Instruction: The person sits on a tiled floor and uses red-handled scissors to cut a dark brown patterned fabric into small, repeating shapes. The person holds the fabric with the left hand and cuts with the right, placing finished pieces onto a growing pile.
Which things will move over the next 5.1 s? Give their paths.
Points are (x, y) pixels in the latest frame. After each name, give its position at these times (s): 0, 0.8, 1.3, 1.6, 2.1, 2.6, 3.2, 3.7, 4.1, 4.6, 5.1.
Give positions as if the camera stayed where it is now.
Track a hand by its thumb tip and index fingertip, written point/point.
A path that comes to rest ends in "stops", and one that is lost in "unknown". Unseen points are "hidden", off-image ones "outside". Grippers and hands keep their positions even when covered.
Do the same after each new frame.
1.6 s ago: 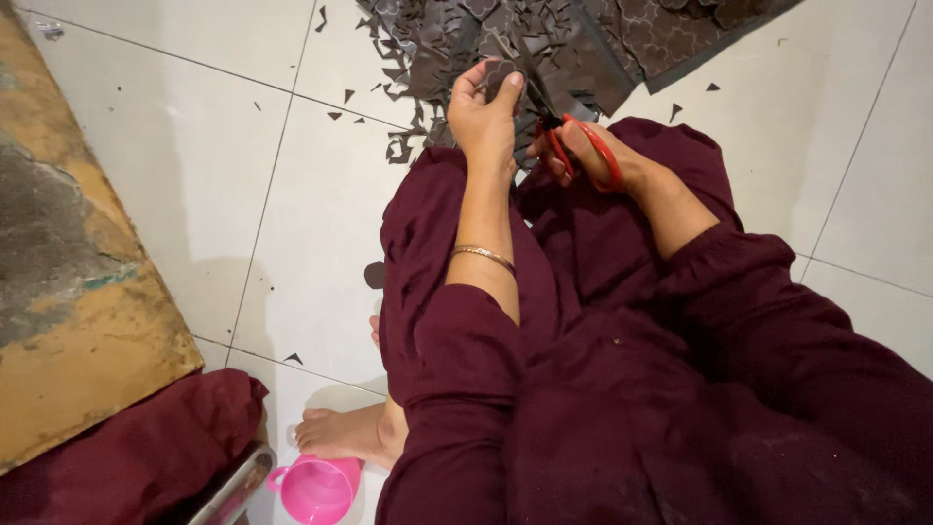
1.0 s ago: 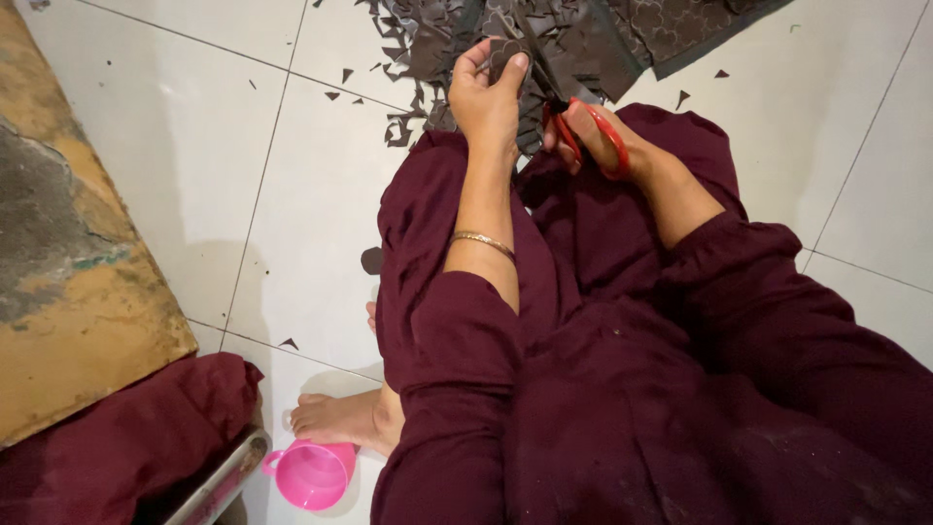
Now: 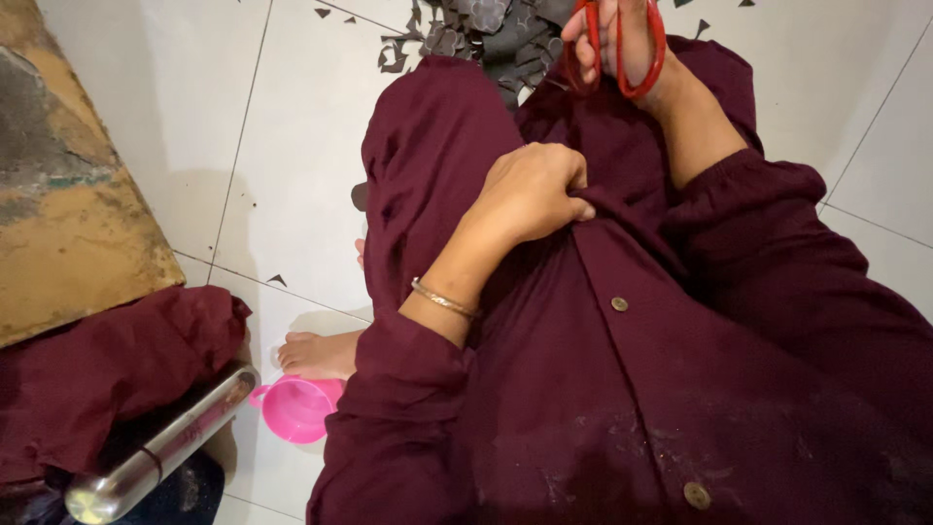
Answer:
red-handled scissors: (612, 29) (572, 23) (577, 29) (579, 29) (574, 34) (576, 36) (580, 34) (580, 31) (577, 38) (582, 33) (584, 34)
left hand: (589, 214)/(574, 194) outside outside outside outside outside outside outside outside outside outside
right hand: outside/(574, 37) (594, 28)/(553, 75) (607, 26)/(551, 76) (612, 32)/(562, 85) (610, 40)/(554, 86) (614, 37)/(563, 89) (610, 36)/(579, 87) (579, 48)/(551, 68) (579, 59)/(549, 73) (608, 39)/(566, 87) (605, 36)/(577, 85)

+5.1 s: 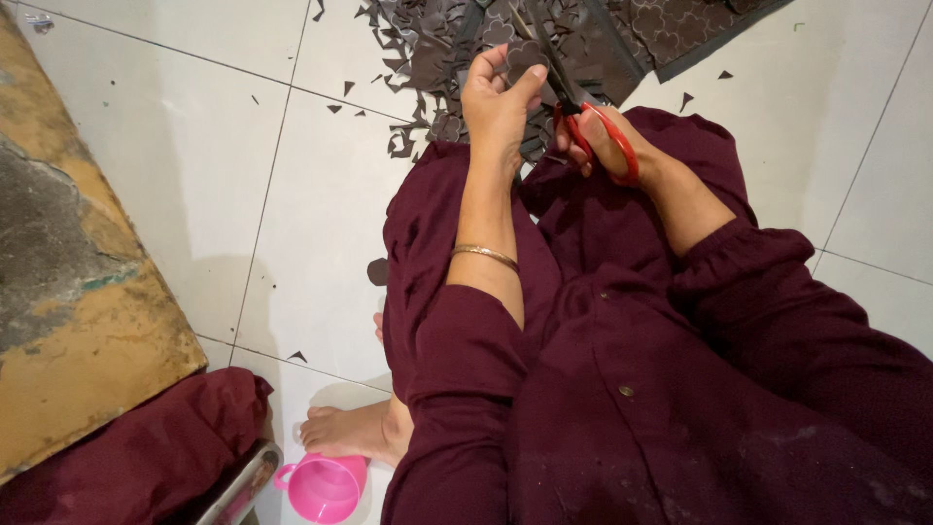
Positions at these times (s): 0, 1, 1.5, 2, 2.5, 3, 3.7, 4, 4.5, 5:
left hand: (540, 66)/(518, 48) (523, 70)/(508, 41) (521, 70)/(508, 44) (524, 69)/(512, 46) (525, 71)/(512, 49) stops
right hand: (592, 110)/(568, 148) (569, 112)/(542, 139) (572, 116)/(537, 142) (582, 109)/(546, 148) (599, 113)/(541, 153) (605, 113)/(558, 157) (609, 111)/(551, 158) (608, 112)/(574, 157) (598, 118)/(541, 152) (602, 109)/(556, 162)

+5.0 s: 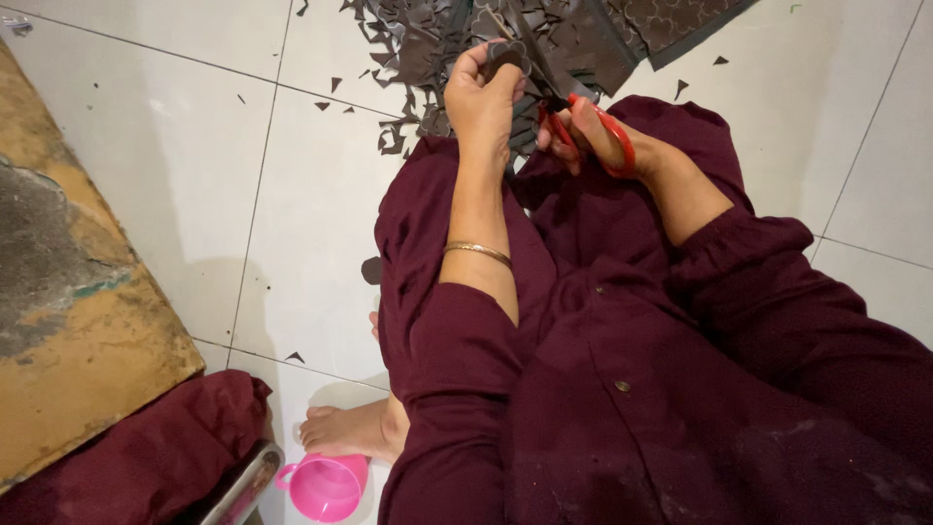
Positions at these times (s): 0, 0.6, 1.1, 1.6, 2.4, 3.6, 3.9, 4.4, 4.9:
red-handled scissors: (557, 101) (573, 75) (594, 60) (596, 57) (559, 95) (560, 102) stops
small dark brown fabric piece: (504, 57) (514, 72) (553, 93) (516, 66) (511, 52) (507, 59) (509, 62) (504, 57) (501, 54)
left hand: (514, 63)/(504, 46) (504, 57)/(508, 55) (545, 87)/(542, 79) (529, 73)/(519, 62) (526, 57)/(510, 50) (520, 65)/(507, 50) (522, 72)/(512, 56) (516, 64)/(509, 54) (520, 58)/(506, 46)
right hand: (590, 94)/(546, 150) (563, 103)/(545, 113) (568, 103)/(574, 112) (583, 65)/(557, 91) (562, 105)/(536, 129) (593, 91)/(538, 149) (601, 96)/(534, 149) (586, 102)/(531, 141) (581, 106)/(531, 146)

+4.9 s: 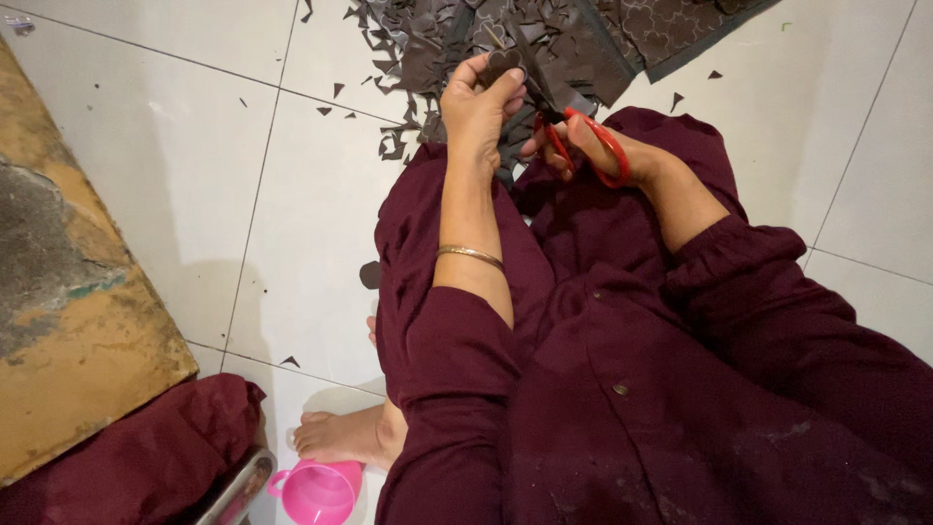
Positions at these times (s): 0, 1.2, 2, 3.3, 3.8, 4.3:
red-handled scissors: (553, 114) (557, 110) (553, 106) outside (547, 89) (617, 29)
left hand: (517, 70)/(504, 58) (516, 72)/(499, 55) (513, 71)/(500, 54) (497, 71)/(488, 49) (492, 65)/(478, 43) (540, 66)/(526, 58)
right hand: (577, 117)/(527, 156) (586, 109)/(558, 160) (568, 106)/(545, 152) outside (541, 103)/(563, 81) (575, 77)/(580, 70)

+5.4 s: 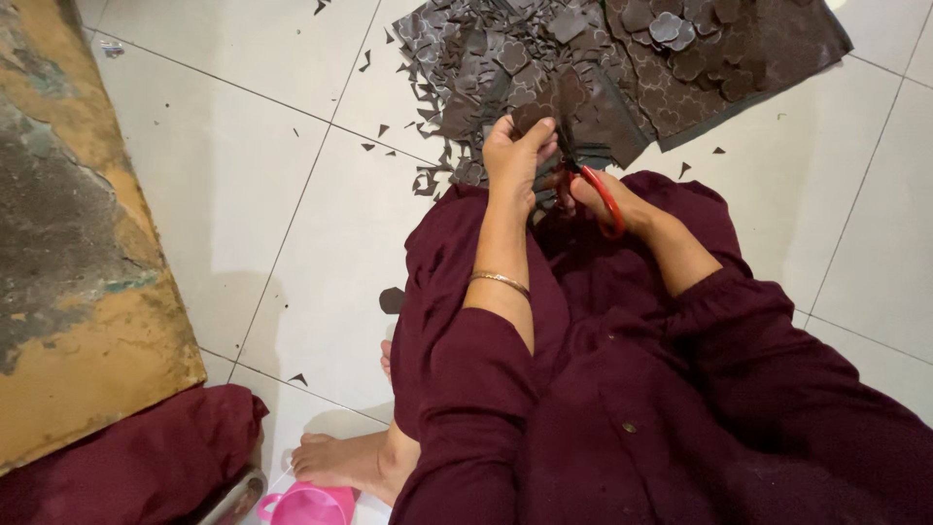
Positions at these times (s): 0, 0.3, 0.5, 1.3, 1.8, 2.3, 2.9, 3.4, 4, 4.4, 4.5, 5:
right hand: (568, 180)/(555, 194) (577, 172)/(560, 196) (582, 168)/(561, 197) (596, 169)/(564, 202) (590, 165)/(575, 205) (595, 167)/(584, 206) (572, 175)/(553, 191) (572, 175)/(552, 190) (573, 167)/(558, 193) (590, 160)/(566, 201) (595, 161)/(569, 203) (586, 163)/(556, 201)

